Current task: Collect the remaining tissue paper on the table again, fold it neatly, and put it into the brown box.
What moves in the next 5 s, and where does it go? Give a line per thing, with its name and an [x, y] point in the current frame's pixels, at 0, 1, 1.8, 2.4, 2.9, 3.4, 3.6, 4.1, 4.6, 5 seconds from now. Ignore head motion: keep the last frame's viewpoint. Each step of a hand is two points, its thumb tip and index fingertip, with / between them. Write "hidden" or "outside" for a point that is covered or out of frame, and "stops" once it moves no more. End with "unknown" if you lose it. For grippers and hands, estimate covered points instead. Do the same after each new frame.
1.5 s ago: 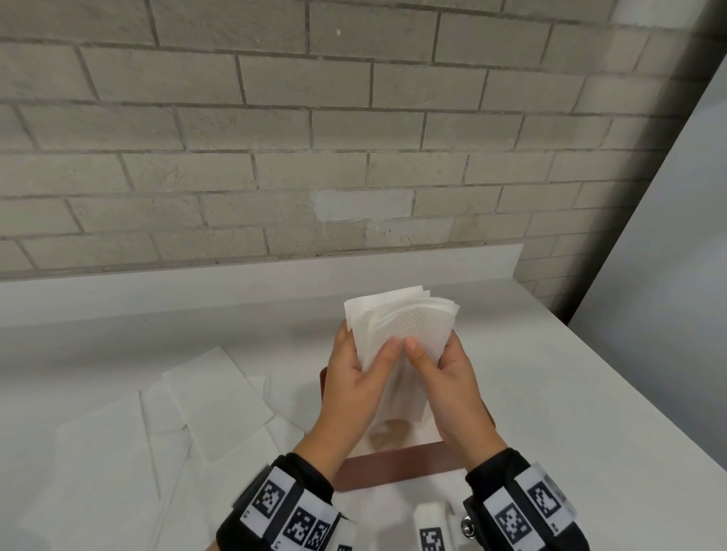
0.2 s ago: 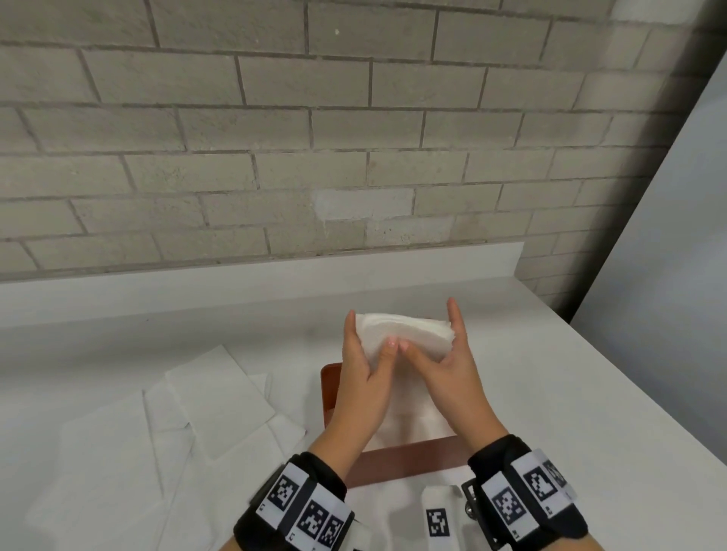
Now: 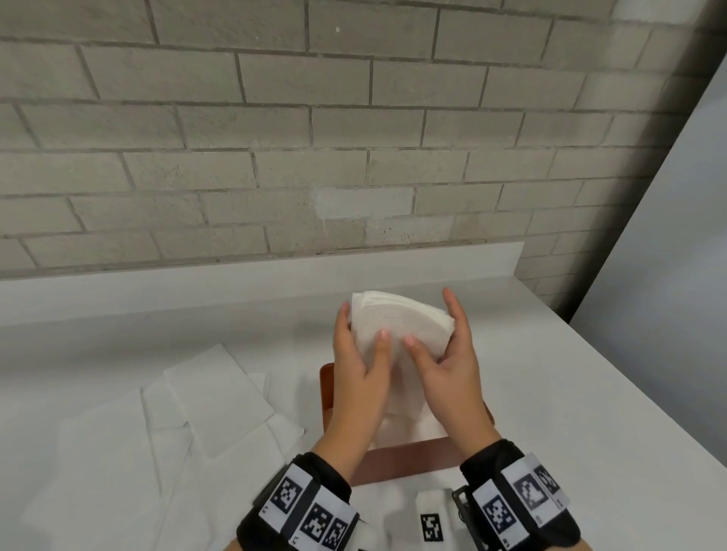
stack of white folded tissues: [401, 350] [400, 358] [401, 358] [408, 352] [398, 399] [400, 401] [399, 399] [397, 373] [409, 353] [408, 357]
left hand: [391, 328]/[358, 300] [379, 331]/[381, 315] [391, 322]/[379, 299] [365, 347]/[369, 340] [352, 385]/[363, 371] [375, 399]/[372, 365] [380, 394]/[372, 357] [390, 336]/[388, 299] [399, 332]/[386, 308] [381, 322]/[383, 313]
right hand: [408, 341]/[445, 292] [414, 337]/[418, 314] [405, 340]/[426, 296] [444, 343]/[470, 298] [420, 395]/[421, 325] [425, 398]/[407, 376] [422, 392]/[399, 367] [394, 359]/[390, 352] [404, 353]/[417, 324] [404, 355]/[419, 320]

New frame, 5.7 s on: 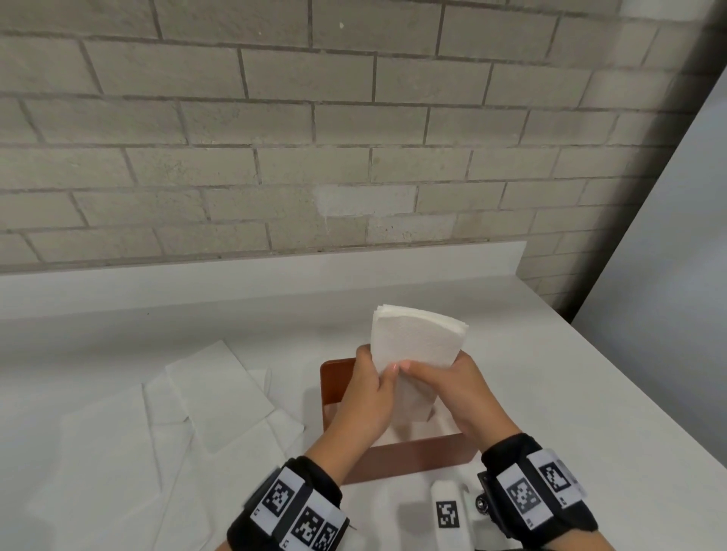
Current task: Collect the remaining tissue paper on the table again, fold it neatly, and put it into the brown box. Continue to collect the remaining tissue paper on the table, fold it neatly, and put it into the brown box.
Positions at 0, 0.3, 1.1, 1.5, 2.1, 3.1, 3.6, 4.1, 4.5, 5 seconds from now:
stack of white folded tissues: [416, 354] [414, 344] [396, 391] [386, 410] [397, 413] stops
bunch of loose white tissue sheets: [184, 439] [184, 439] [184, 439] [184, 439] [184, 439] [161, 385] [127, 472] [147, 492] [153, 492] [181, 384]
left hand: [396, 357]/[387, 348] [384, 346]/[380, 338] [257, 361]/[255, 354] [180, 420]/[178, 425] [145, 468]/[126, 437] [97, 440]/[55, 411] [63, 403]/[49, 371] [121, 496]/[79, 459] [134, 493]/[72, 470] [127, 494]/[102, 485]
right hand: [403, 364]/[407, 343] [427, 339]/[436, 315] [431, 376]/[426, 362] [423, 398]/[428, 375] [228, 382]/[244, 372] [224, 366]/[232, 364] [230, 487]/[280, 439] [227, 491]/[285, 448] [251, 466]/[281, 433] [212, 364]/[221, 352]

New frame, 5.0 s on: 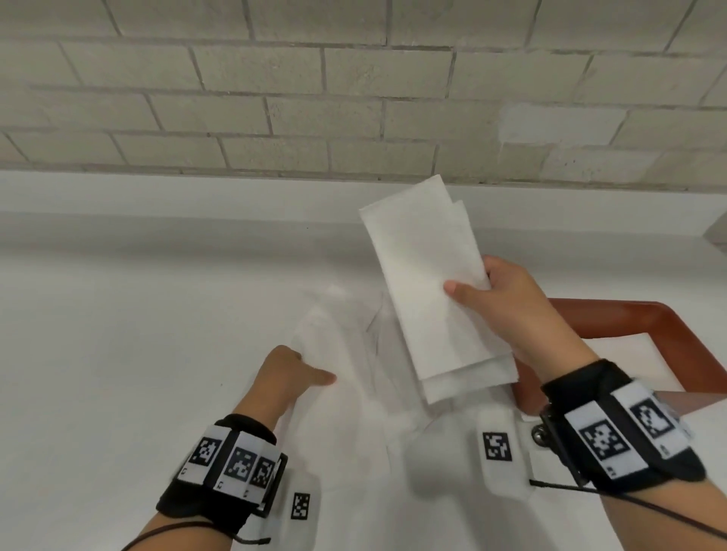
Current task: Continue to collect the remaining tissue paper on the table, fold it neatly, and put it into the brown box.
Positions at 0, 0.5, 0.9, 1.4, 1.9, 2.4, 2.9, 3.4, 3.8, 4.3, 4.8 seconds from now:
bunch of loose white tissue sheets: [432, 293] [370, 359] [345, 352] [355, 349] [382, 355] [291, 284] [319, 286] [450, 297] [540, 308] [492, 325] [542, 269]
left hand: [340, 379]/[307, 367] [244, 240]/[239, 229] [330, 306]/[322, 310] [345, 307]/[335, 303] [279, 215]/[267, 210] [278, 235]/[276, 231] [304, 252]/[305, 244] [380, 262]/[377, 264] [412, 331]/[377, 311] [448, 309]/[443, 298] [570, 229]/[584, 223]
right hand: [446, 280]/[447, 270] [377, 343]/[386, 337] [354, 375]/[383, 354] [358, 373]/[372, 370] [386, 343]/[378, 326] [423, 381]/[385, 354] [411, 382]/[386, 359] [515, 297]/[524, 287] [574, 296]/[577, 275] [571, 306]/[550, 286] [607, 254]/[601, 241]

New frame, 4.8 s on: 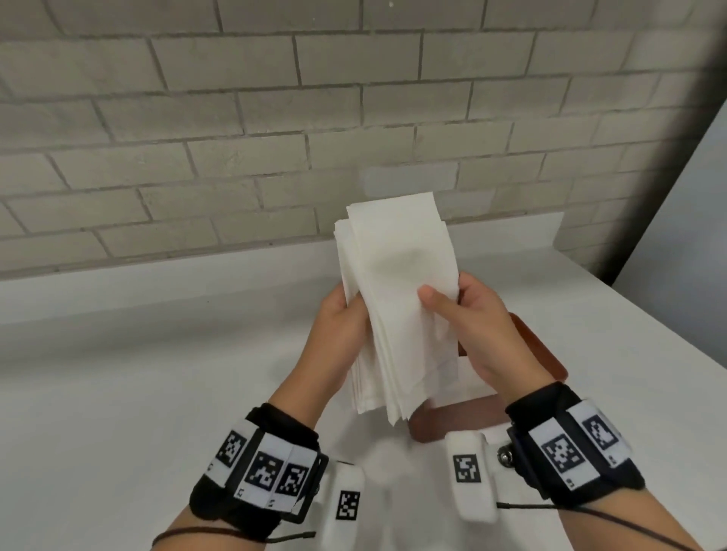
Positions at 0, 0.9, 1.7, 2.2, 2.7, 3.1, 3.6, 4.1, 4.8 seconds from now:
bunch of loose white tissue sheets: [398, 304] [484, 315] [482, 309] [481, 301] [478, 309] [477, 327] [475, 327] [480, 333] [486, 338]
left hand: [381, 272]/[393, 265] [478, 299]/[465, 277] [466, 302]/[456, 279] [469, 299]/[452, 270] [468, 303]/[447, 265] [467, 305]/[471, 291] [458, 284]/[471, 293] [461, 295]/[478, 285] [456, 290]/[479, 305]
right hand: [423, 286]/[423, 275] [491, 319]/[504, 276] [493, 301]/[496, 280] [492, 302]/[514, 266] [479, 311]/[511, 260] [469, 298]/[470, 272] [478, 309]/[477, 305] [485, 301]/[490, 297] [499, 299]/[489, 294]

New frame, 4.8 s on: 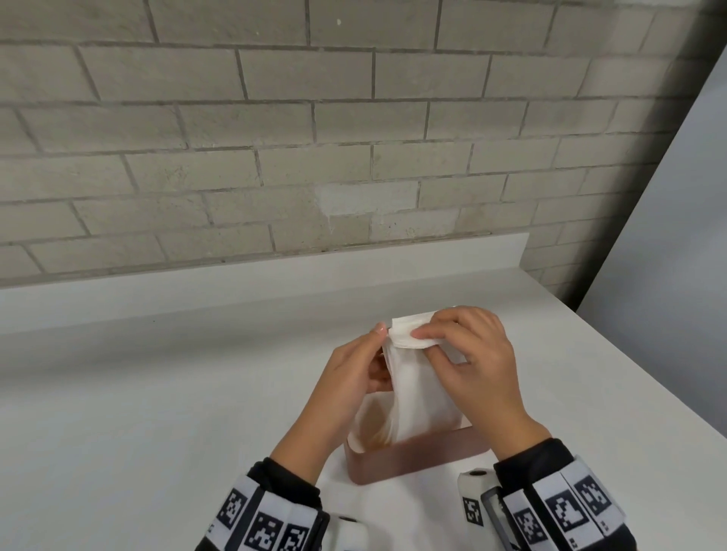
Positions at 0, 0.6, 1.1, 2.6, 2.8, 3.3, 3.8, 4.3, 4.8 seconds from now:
bunch of loose white tissue sheets: [416, 378] [412, 375] [407, 384] [412, 346] [408, 357] [410, 351] [418, 356] [425, 325] [411, 359]
left hand: [386, 325]/[412, 341] [378, 333]/[393, 339] [385, 323]/[400, 335] [406, 320]/[386, 297] [392, 322]/[380, 303] [393, 341]/[395, 332] [398, 347]/[398, 340] [417, 330]/[423, 325] [397, 326]/[397, 311]
right hand: [431, 335]/[420, 331] [411, 349]/[402, 343] [400, 353]/[393, 326] [416, 331]/[430, 307] [413, 352]/[430, 307] [413, 345]/[424, 316] [433, 332]/[425, 323] [435, 325]/[422, 304] [410, 341]/[405, 327]

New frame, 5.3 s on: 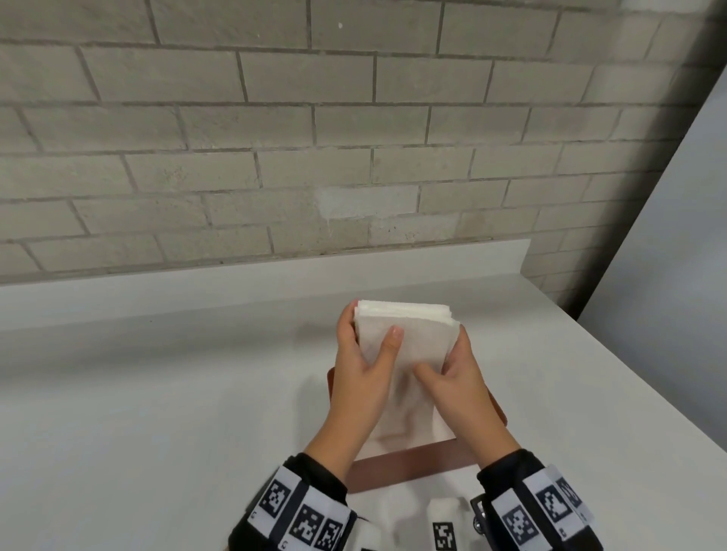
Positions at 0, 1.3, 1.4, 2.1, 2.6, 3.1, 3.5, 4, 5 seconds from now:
left hand: [401, 327]/[369, 299] [400, 343]/[392, 319] [399, 343]/[390, 319] [405, 352]/[384, 314] [390, 346]/[386, 323] [379, 351]/[373, 326] [376, 350]/[370, 326] [375, 356]/[369, 329] [368, 350]/[366, 328]
right hand: [417, 368]/[425, 323] [421, 346]/[442, 321] [422, 345]/[442, 325] [415, 350]/[438, 317] [419, 339]/[452, 300] [414, 343]/[435, 326] [416, 345]/[437, 328] [403, 347]/[429, 325] [418, 339]/[426, 332]

